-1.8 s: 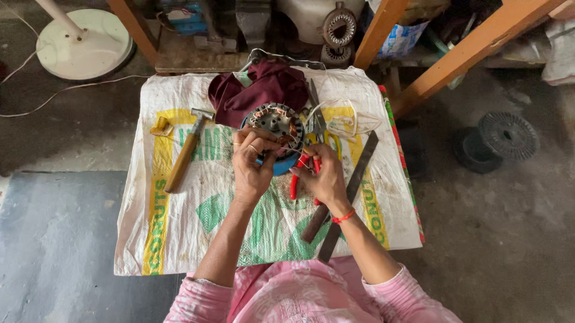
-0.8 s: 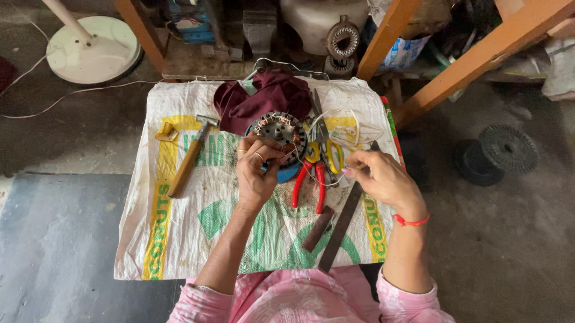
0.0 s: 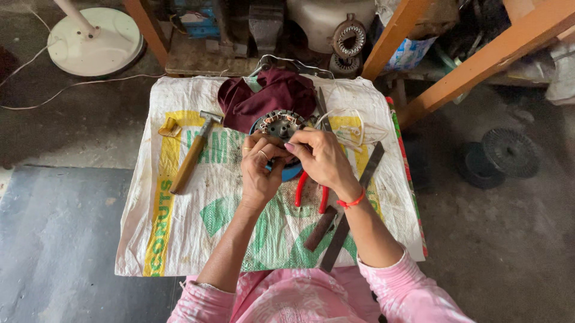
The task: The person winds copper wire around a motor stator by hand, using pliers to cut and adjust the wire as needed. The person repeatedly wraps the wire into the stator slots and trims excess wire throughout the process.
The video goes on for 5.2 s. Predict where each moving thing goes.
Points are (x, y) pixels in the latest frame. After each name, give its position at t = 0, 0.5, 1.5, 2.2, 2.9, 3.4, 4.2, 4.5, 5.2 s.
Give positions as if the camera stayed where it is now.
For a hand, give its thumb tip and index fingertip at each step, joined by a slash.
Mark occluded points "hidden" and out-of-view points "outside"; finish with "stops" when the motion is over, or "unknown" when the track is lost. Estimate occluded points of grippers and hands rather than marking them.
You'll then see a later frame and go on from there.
white binding thread: (288, 145) (290, 144) (297, 147) (290, 136) (302, 147) (300, 136) (300, 145) (301, 142) (287, 157)
left hand: (284, 159)/(286, 155) (284, 155)/(283, 151) (288, 155)/(290, 139) (290, 155)/(287, 148) (293, 154)/(291, 144) (293, 153)/(288, 145) (294, 153)/(289, 143) (293, 154)/(291, 140) (289, 148)/(290, 148)
right hand: (289, 145)/(293, 146) (298, 109)/(296, 125) (311, 136)/(309, 149) (280, 112)/(288, 128) (316, 134)/(314, 148) (303, 94)/(306, 111) (313, 120)/(310, 136) (310, 108)/(309, 125) (279, 167)/(281, 168)

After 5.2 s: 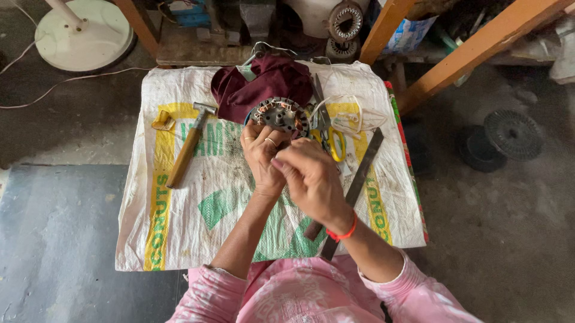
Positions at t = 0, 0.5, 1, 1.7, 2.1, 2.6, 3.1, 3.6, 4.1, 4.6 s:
white binding thread: (284, 148) (278, 172) stops
left hand: (286, 139)/(288, 139) (298, 137)/(289, 142) (297, 136)/(289, 139) stops
right hand: (276, 159)/(278, 160) (277, 248)/(288, 236) (322, 186)/(325, 189) (307, 212)/(313, 213) (322, 162)/(330, 163) (317, 162)/(324, 164) (318, 161)/(326, 162) (313, 158)/(322, 157) (315, 155)/(324, 156) (314, 154)/(324, 154)

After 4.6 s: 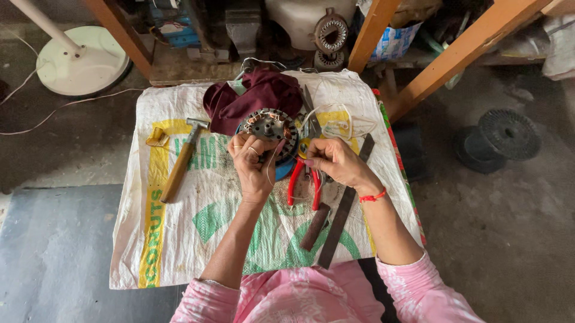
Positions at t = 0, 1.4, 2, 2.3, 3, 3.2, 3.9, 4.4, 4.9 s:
white binding thread: (271, 182) (274, 173) (273, 173) (276, 174) (299, 122) (294, 146) (288, 159) (286, 150) (284, 151)
right hand: (304, 165)/(314, 164) (276, 120)/(278, 120) (277, 121)/(274, 119) (278, 121)/(277, 120) (334, 83)/(330, 91) (319, 112)/(317, 120) (296, 136)/(295, 137) (284, 162)/(291, 133) (285, 160)/(294, 131)

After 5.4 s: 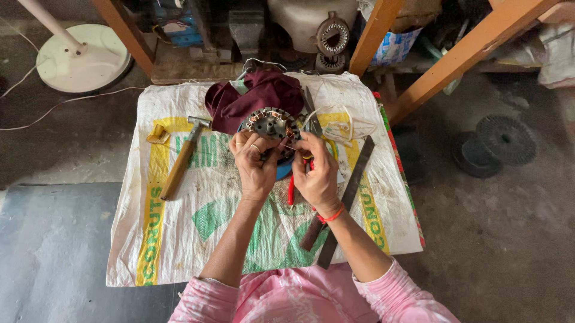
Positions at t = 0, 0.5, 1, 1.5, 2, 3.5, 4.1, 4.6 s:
white binding thread: (289, 147) (289, 130) (294, 141) (291, 139) (294, 144) (318, 155) (292, 160) (295, 137)
right hand: (297, 152)/(302, 131) (296, 122)/(289, 101) (304, 137)/(303, 129) (294, 132)/(300, 137) (297, 132)/(306, 137) (358, 154)/(360, 150) (285, 165)/(298, 154) (309, 134)/(315, 136)

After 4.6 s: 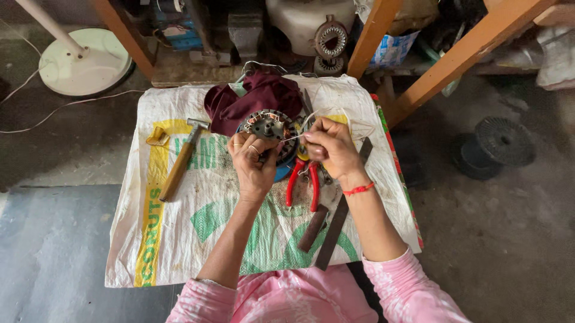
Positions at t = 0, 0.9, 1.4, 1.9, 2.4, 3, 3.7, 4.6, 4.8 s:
left hand: (281, 146)/(276, 145) (282, 148)/(278, 142) (279, 147)/(280, 138) (283, 147)/(281, 139) (278, 150)/(281, 141) (285, 148)/(283, 141) (290, 146)/(286, 137) (279, 146)/(282, 140) (279, 146)/(282, 141)
right hand: (308, 134)/(313, 136) (289, 97)/(298, 109) (305, 122)/(310, 135) (309, 100)/(313, 113) (304, 117)/(313, 132) (329, 108)/(332, 124) (319, 92)/(322, 108) (307, 109)/(310, 123) (309, 145)/(307, 148)

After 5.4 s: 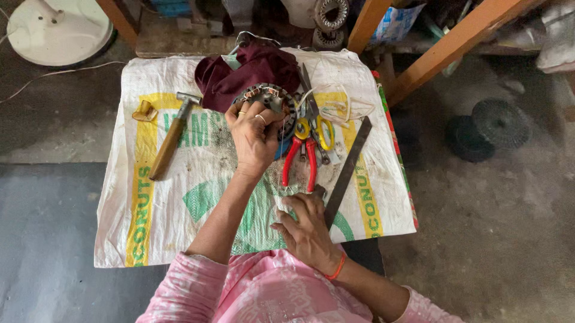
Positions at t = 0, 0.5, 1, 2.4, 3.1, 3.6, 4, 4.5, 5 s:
white binding thread: (281, 144) (290, 165) (298, 158) (299, 124) (292, 123) stops
right hand: (273, 227)/(279, 214) (309, 182)/(313, 176) (330, 149)/(334, 152) (312, 113)/(313, 110) (299, 112)/(299, 108) (316, 114)/(298, 106) (311, 109)/(305, 106) (304, 107)/(299, 103) (298, 106)/(298, 100)

